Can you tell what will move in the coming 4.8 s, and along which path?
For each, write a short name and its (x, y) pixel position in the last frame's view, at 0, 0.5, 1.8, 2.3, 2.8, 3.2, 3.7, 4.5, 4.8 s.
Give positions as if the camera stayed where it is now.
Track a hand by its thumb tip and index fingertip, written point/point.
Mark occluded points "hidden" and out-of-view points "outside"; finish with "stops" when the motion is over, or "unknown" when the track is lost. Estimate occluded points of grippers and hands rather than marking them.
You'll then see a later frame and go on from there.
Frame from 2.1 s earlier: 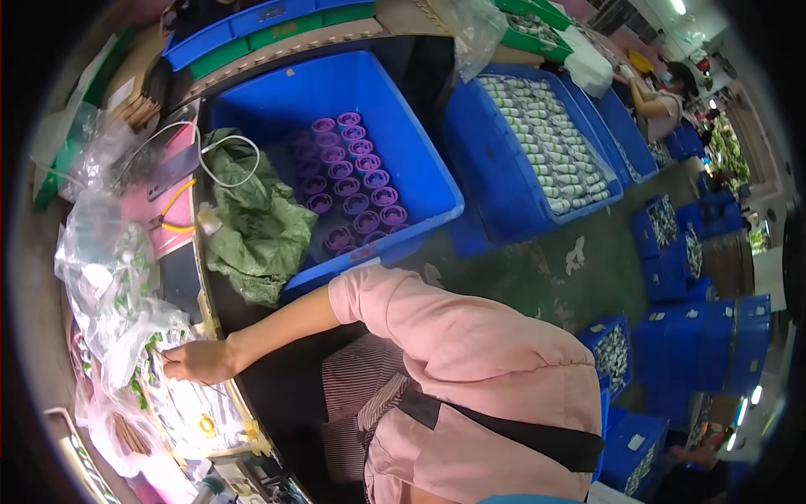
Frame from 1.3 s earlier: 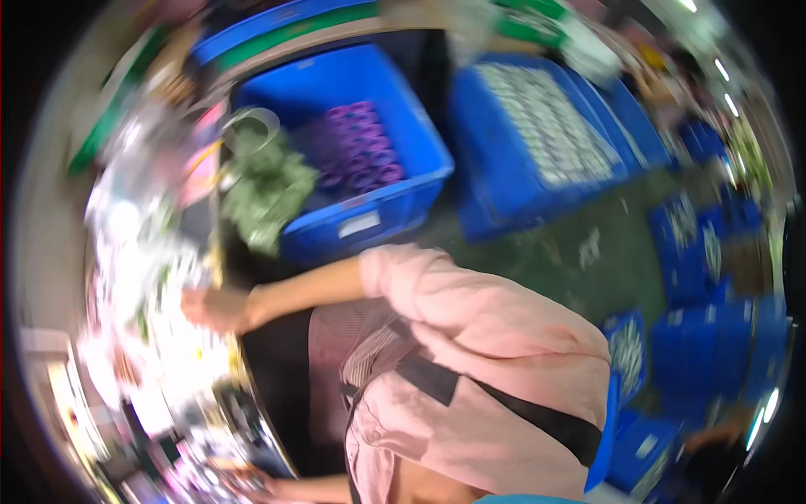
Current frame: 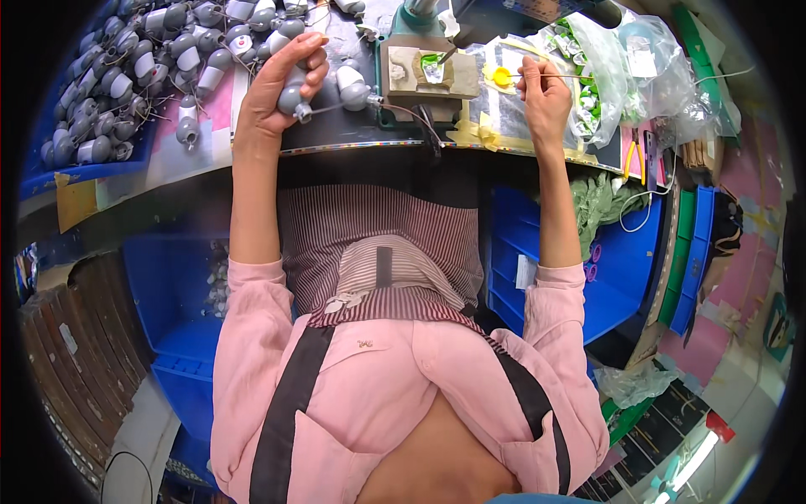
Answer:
thin wooden stick: (554, 76) (534, 62) hidden (623, 136) (592, 112) (576, 101) (561, 92) (536, 123) (557, 75)
grey and white toy body with wires: (293, 93) hidden (398, 77) (407, 78) (402, 78) (320, 78) (318, 89) stops
grey and white toy body with wires: hidden hidden hidden hidden hidden hidden (280, 36) (348, 97) (364, 109)
small green and white plastic part: (432, 67) (432, 67) (432, 67) (432, 67) (434, 65) (355, 61) (341, 46) stops
small green and white plastic part: hidden hidden hidden hidden hidden hidden (547, 52) (436, 66) (436, 66)
left hand: (314, 40)/(326, 44) (432, 120)/(433, 111) (428, 69)/(420, 64) (430, 70)/(423, 66) (423, 71)/(415, 67) (354, 61)/(346, 62) (297, 43)/(274, 31) (364, 61)/(377, 47) (401, 74)/(402, 67)
right hand: (525, 59)/(521, 73) (519, 44)/(499, 57) unknown

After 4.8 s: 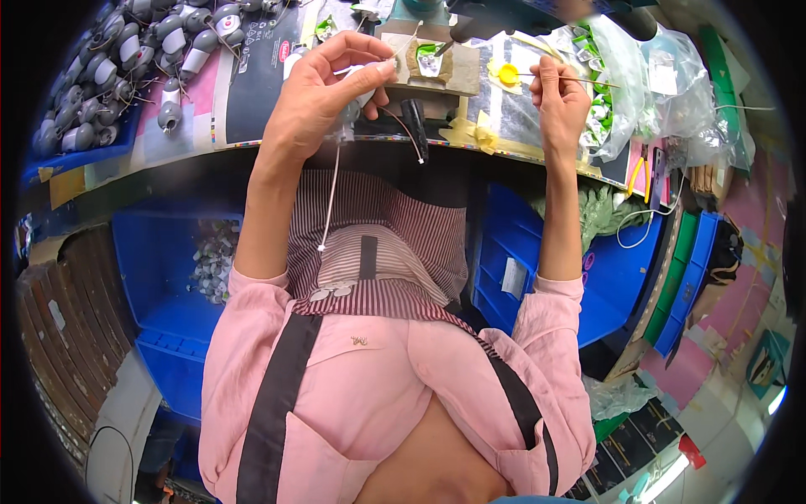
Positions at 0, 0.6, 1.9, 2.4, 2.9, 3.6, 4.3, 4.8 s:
thin wooden stick: (567, 78) (516, 51) hidden (631, 169) (593, 132) (560, 104) (557, 100) (559, 69)
grey and white toy body with wires: (353, 98) hidden (381, 68) (392, 70) (396, 69) (312, 110) stops
grey and white toy body with wires: hidden hidden hidden hidden hidden outside (328, 52) (377, 99)
small green and white plastic part: (428, 58) (428, 58) (428, 58) (428, 58) (429, 56) (318, 44) stops
small green and white plastic part: hidden hidden hidden hidden hidden (523, 47) (424, 59) (424, 59)
left hand: (387, 65)/(390, 57) (430, 122)/(433, 109) (418, 58)/(413, 51) (423, 58)/(411, 50) (417, 62)/(407, 55) outside (322, 12)/(350, 7) (412, 89)/(407, 82)
right hand: (540, 59)/(526, 69) (490, 33)/(465, 49) unknown

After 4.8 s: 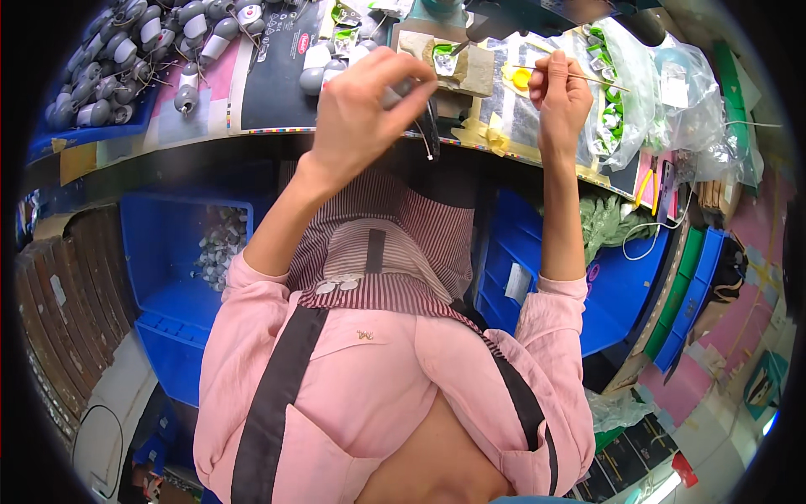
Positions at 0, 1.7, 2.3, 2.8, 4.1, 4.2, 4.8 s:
thin wooden stick: (573, 76) hidden (651, 175) hidden (684, 141) (690, 127) hidden
metal press lever with red knob: hidden (707, 170) (590, 144) hidden hidden hidden hidden
grey and white toy body with wires: (393, 93) (410, 59) (404, 66) (393, 60) hidden hidden hidden
left hand: (428, 86)/(424, 79) (437, 56)/(434, 51) (427, 59)/(419, 54) (424, 53)/(416, 52) (316, 104)/(281, 80) (441, 195)/(428, 159) (595, 151)/(615, 79)
right hand: (556, 52)/(535, 66) (751, 128)/(694, 102) (590, 137)/(613, 122) (608, 6)/(598, 16) (688, 116)/(714, 152) (679, 93)/(722, 124) (678, 79)/(675, 76)

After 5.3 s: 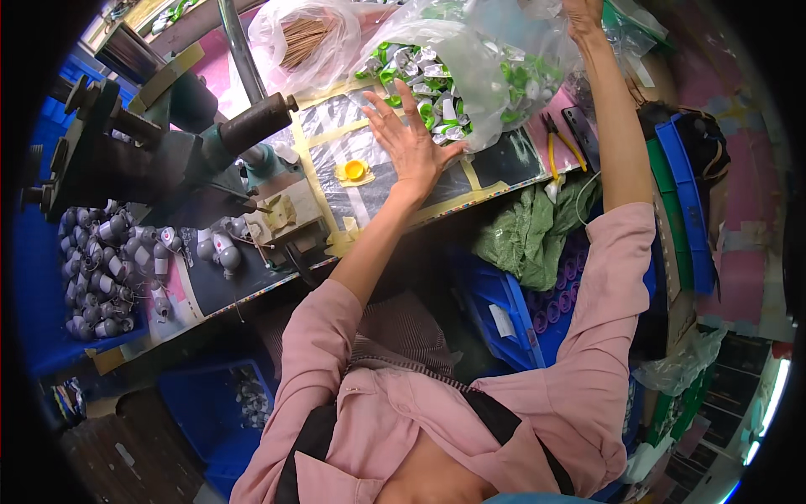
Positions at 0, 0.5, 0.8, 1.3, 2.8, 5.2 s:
small green and white plastic part: hidden hidden hidden hidden (462, 133) (269, 217)
left hand: (465, 146)/(400, 82) (468, 143)/(396, 83) (464, 147)/(397, 85) (467, 145)/(398, 82) (470, 178)/(417, 103) (203, 248)/(202, 216)
right hand: outside outside outside outside (461, 126)/(468, 116) (359, 134)/(355, 155)

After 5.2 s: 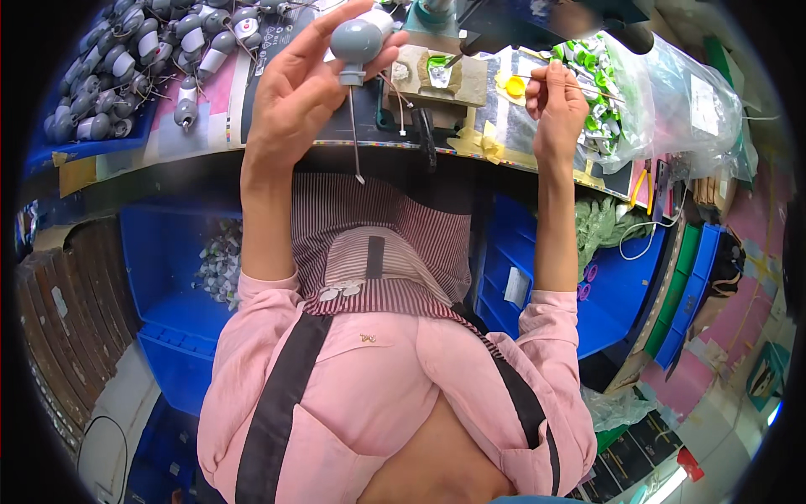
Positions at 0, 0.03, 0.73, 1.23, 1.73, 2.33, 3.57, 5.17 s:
thin wooden stick: (573, 87) (568, 82) (512, 59) hidden hidden (733, 247) hidden (487, 136)
grey and white toy body with wires: (360, 40) (359, 39) (363, 76) (398, 72) (405, 75) (407, 78) (419, 80) (315, 55)
small green and white plastic part: (440, 69) (440, 69) (440, 69) (440, 69) (440, 69) (440, 69) (457, 69) hidden
left hand: (358, 46)/(376, 12) (348, 40)/(369, 17) (392, 59)/(385, 54) (428, 72)/(418, 64) (432, 71)/(424, 65) (433, 71)/(424, 64) (447, 76)/(442, 66) (398, 47)/(411, 34)
right hand: (548, 64)/(527, 75) (548, 61)/(526, 71) (466, 52)/(457, 70) outside unknown

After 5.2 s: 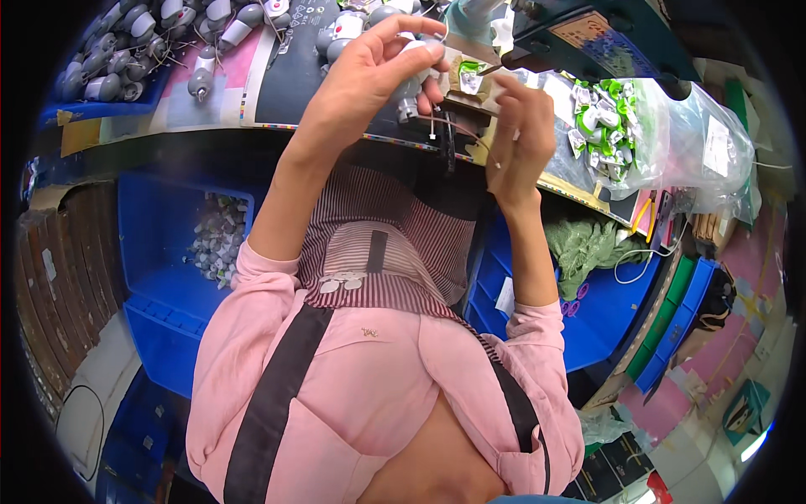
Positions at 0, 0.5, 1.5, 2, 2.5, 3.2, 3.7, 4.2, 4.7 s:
thin wooden stick: (506, 149) (576, 120) (543, 77) hidden hidden (683, 221) hidden hidden hidden
metal press lever with red knob: hidden hidden hidden hidden (731, 126) (659, 220) hidden hidden hidden
grey and white toy body with wires: (411, 76) (402, 82) (417, 81) (424, 81) (427, 78) (431, 81) (445, 93) (386, 40) (386, 40)
small green and white plastic part: (470, 76) (470, 76) (470, 76) (470, 76) (470, 76) (470, 76) (482, 78) outside outside
left hand: (435, 47)/(449, 35) (444, 75)/(437, 70) (457, 134)/(463, 124) (462, 80)/(452, 74) (456, 75)/(449, 67) (453, 74)/(443, 64) (470, 93)/(463, 83) outside outside
right hand: (489, 93)/(496, 78) (555, 91)/(550, 106) (504, 60)/(485, 77) (632, 46)/(619, 37) unknown

